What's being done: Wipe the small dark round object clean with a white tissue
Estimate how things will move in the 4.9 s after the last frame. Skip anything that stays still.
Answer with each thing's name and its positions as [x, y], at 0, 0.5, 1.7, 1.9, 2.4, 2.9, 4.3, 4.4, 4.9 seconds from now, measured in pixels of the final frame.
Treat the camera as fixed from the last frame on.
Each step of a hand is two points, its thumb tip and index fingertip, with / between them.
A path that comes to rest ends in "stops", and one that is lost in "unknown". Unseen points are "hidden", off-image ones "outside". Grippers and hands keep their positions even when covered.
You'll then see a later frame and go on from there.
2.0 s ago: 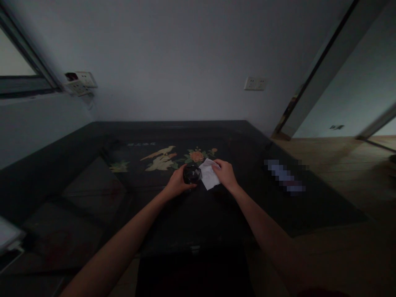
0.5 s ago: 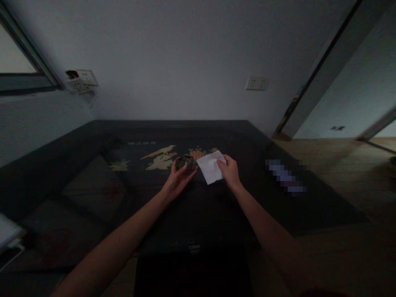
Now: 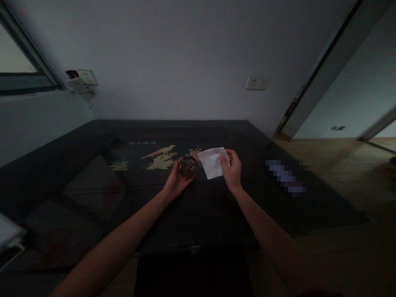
white tissue: [213, 163] [210, 168] [193, 177] [194, 181] [194, 183] [195, 185] [188, 187] [190, 187] [194, 181]
left hand: [178, 161]/[185, 159] [182, 163]/[191, 163] [184, 166]/[193, 166] stops
right hand: [222, 156]/[222, 152] [216, 162]/[212, 159] [195, 178]/[191, 178] [194, 180]/[190, 178] [192, 183]/[186, 173] [189, 184]/[188, 172] [187, 191]/[183, 174] [188, 192]/[184, 175] [197, 184]/[189, 178]

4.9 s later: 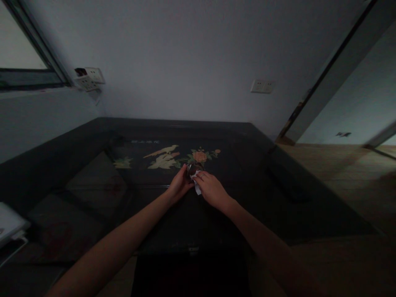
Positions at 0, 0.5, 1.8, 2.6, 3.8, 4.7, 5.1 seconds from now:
white tissue: [197, 182] [191, 186] [195, 188] [192, 188] [191, 188] [196, 185] [192, 190]
right hand: [200, 185]/[191, 179] [190, 194]/[187, 175] [192, 194]/[189, 180] [189, 192]/[187, 175] stops

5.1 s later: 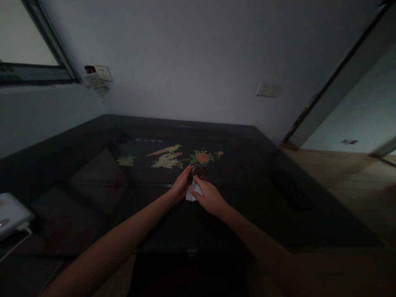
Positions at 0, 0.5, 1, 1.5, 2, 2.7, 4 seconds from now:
white tissue: [194, 191] [199, 177] [200, 182] [201, 187] [202, 187] [202, 186] [194, 188]
right hand: [192, 191]/[190, 177] [199, 186]/[196, 182] [199, 184]/[196, 181] [203, 185]/[196, 179] [211, 179]/[200, 173] [201, 182]/[199, 180] [191, 193]/[191, 178]

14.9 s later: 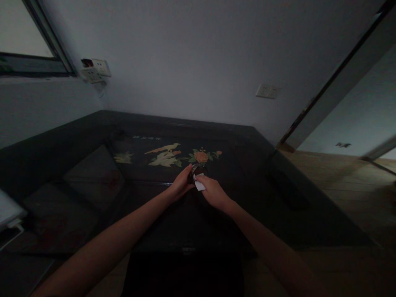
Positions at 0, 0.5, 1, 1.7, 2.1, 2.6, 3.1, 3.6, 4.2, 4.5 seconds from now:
white tissue: [199, 183] [200, 185] [198, 184] [198, 183] [202, 184] [202, 178] [205, 179] [210, 175] [204, 181] [201, 182]
left hand: [192, 165]/[199, 167] [192, 165]/[200, 168] [193, 165]/[200, 167] [192, 166]/[201, 167] [192, 166]/[200, 168] [197, 170]/[199, 168] [196, 169]/[199, 166] [202, 180]/[202, 167] [193, 164]/[202, 167] [189, 163]/[202, 166]
right hand: [201, 187]/[191, 180] [202, 186]/[192, 182] [200, 186]/[191, 182] [197, 187]/[191, 182] [202, 186]/[194, 182] [198, 179]/[194, 182] [207, 182]/[196, 178] [212, 178]/[200, 170] [202, 183]/[192, 178] [204, 184]/[193, 177]

